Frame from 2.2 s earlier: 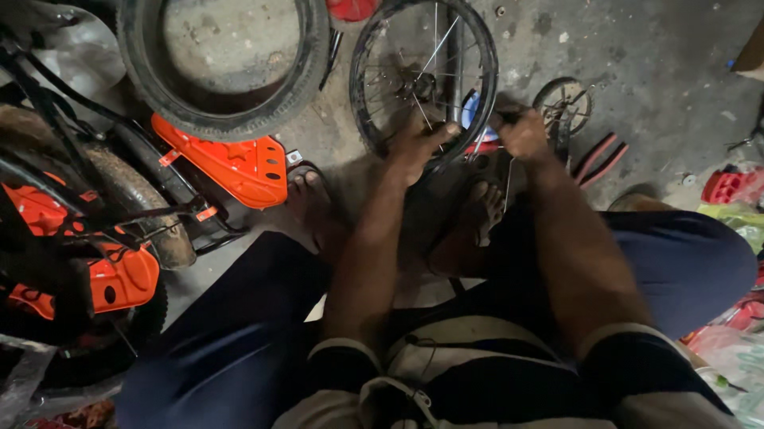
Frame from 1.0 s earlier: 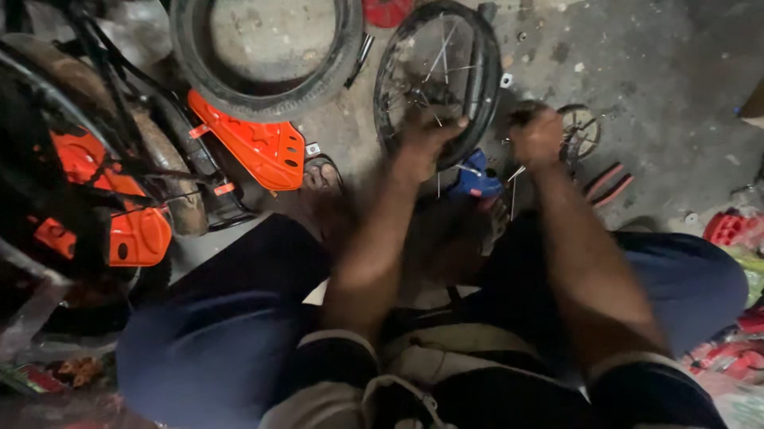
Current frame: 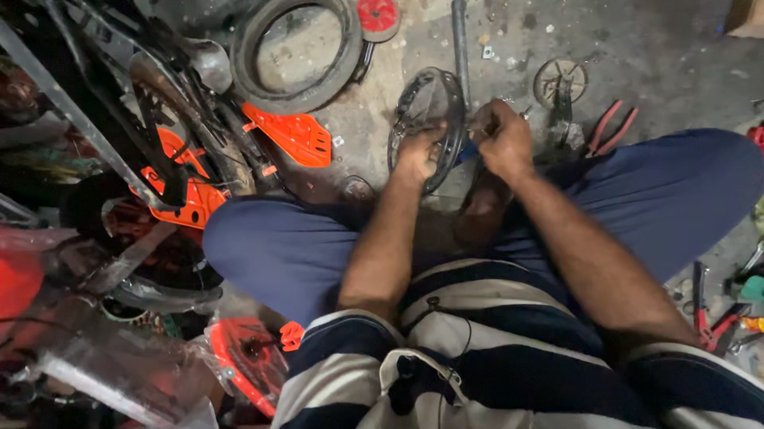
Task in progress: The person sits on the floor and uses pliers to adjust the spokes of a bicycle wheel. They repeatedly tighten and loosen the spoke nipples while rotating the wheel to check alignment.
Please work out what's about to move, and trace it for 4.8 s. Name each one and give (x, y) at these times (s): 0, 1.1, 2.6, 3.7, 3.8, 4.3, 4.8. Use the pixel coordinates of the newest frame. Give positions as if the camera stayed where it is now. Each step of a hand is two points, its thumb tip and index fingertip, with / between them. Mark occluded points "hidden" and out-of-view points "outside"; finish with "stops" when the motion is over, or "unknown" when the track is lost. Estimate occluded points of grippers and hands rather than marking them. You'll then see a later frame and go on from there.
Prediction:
right hand: (478, 131)/(482, 122) (457, 127)/(458, 118) (447, 130)/(450, 121) stops

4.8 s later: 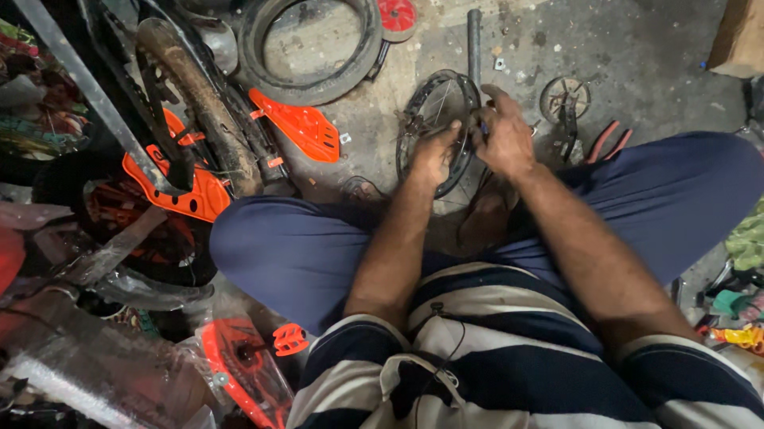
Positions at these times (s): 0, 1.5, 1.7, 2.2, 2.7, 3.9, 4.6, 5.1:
small black spoked bicycle wheel: (438, 132) (444, 128) (444, 127) (453, 126) (450, 108) (446, 111) (457, 114) (453, 114)
left hand: (457, 125)/(456, 130) (453, 124)/(456, 127) (454, 131)/(459, 137) (469, 138)/(470, 137) (468, 127)/(461, 117) (468, 112)/(464, 110) (474, 112)/(487, 113) (474, 106)/(479, 110)
right hand: (474, 130)/(475, 116) (466, 122)/(486, 97) (466, 118)/(483, 93) (521, 82)/(529, 79) (523, 138)/(527, 146) (475, 109)/(472, 100) stops

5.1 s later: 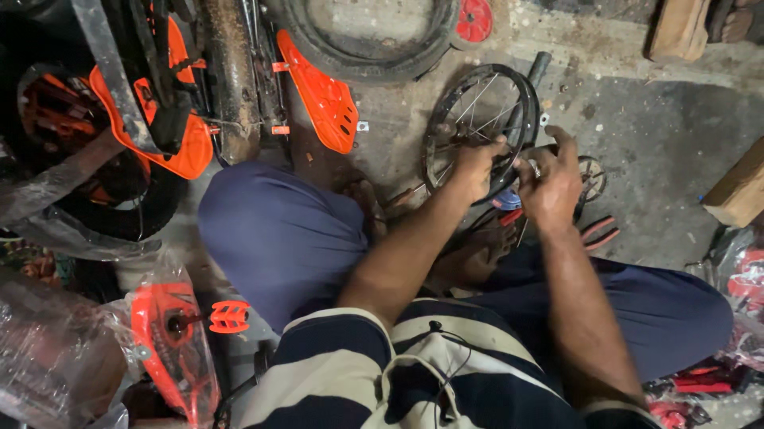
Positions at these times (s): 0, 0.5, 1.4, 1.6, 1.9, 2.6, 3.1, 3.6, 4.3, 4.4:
left hand: (505, 138)/(507, 144) (505, 140)/(506, 145) (503, 140)/(507, 150) (504, 139)/(508, 148) (509, 145)/(510, 144) (499, 143)/(506, 153) (505, 148)/(507, 148) (486, 140)/(475, 147) (477, 152)/(459, 158) (478, 147)/(468, 155)
right hand: (518, 161)/(528, 152) (521, 161)/(531, 149) (526, 167)/(535, 153) (525, 168)/(536, 151) (530, 163)/(539, 153) (530, 168)/(533, 152) (531, 166)/(536, 156) (524, 163)/(558, 134) (520, 158)/(550, 132) (515, 160)/(547, 133)

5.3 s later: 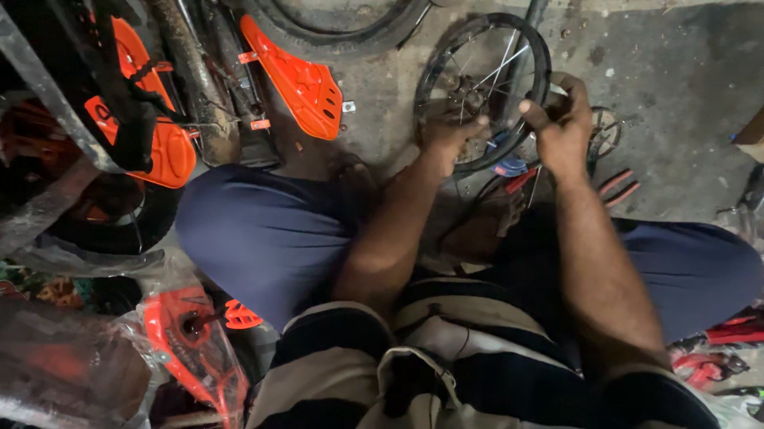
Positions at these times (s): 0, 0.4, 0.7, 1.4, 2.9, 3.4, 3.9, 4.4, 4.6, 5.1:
small black spoked bicycle wheel: (482, 94) (480, 93) (479, 83) (481, 74) (476, 83) (474, 86) (471, 89) (476, 89) stops
left hand: (483, 121)/(477, 120) (491, 130)/(489, 125) (500, 123)/(497, 117) (495, 104)/(499, 110) (497, 102)/(499, 103) (496, 107)/(498, 110) (492, 109)/(492, 109) (496, 109)/(492, 111) (496, 112)/(494, 113) (501, 108)/(504, 108)
right hand: (522, 104)/(550, 75) (539, 80)/(557, 67) (560, 122)/(559, 115) (541, 118)/(543, 120) (512, 119)/(519, 110) (511, 124)/(519, 111) (511, 128)/(515, 114) (514, 128)/(523, 114) stops

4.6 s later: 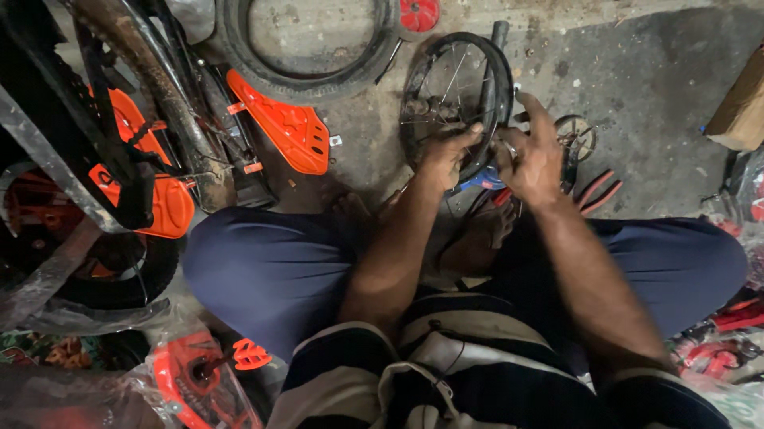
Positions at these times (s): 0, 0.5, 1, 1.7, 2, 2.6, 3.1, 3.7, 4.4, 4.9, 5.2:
small black spoked bicycle wheel: (456, 110) (458, 106) (453, 106) (459, 98) (462, 94) (466, 102) (463, 108) stops
left hand: (477, 130)/(475, 131) (481, 126)/(484, 126) (480, 124)/(473, 119) (484, 129)/(477, 126) (490, 124)/(476, 119) (463, 123)/(459, 124) (481, 136)/(487, 131) (479, 132)/(483, 127) (483, 129)/(488, 124) stops
right hand: (497, 146)/(499, 132) (498, 144)/(501, 129) (523, 121)/(529, 103) (527, 136)/(529, 140) (519, 133)/(535, 128) (496, 116)/(512, 130) (512, 90)/(516, 92) (500, 149)/(504, 140) stops

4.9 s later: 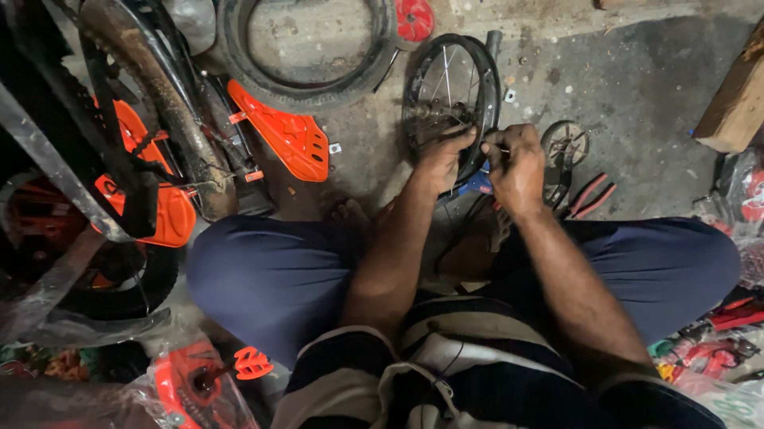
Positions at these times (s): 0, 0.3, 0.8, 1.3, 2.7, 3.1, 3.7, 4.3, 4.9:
left hand: (473, 132)/(478, 128) (474, 134)/(478, 132) (477, 134)/(483, 136) (479, 128)/(484, 127) (481, 122)/(484, 123) (483, 121)/(490, 124) stops

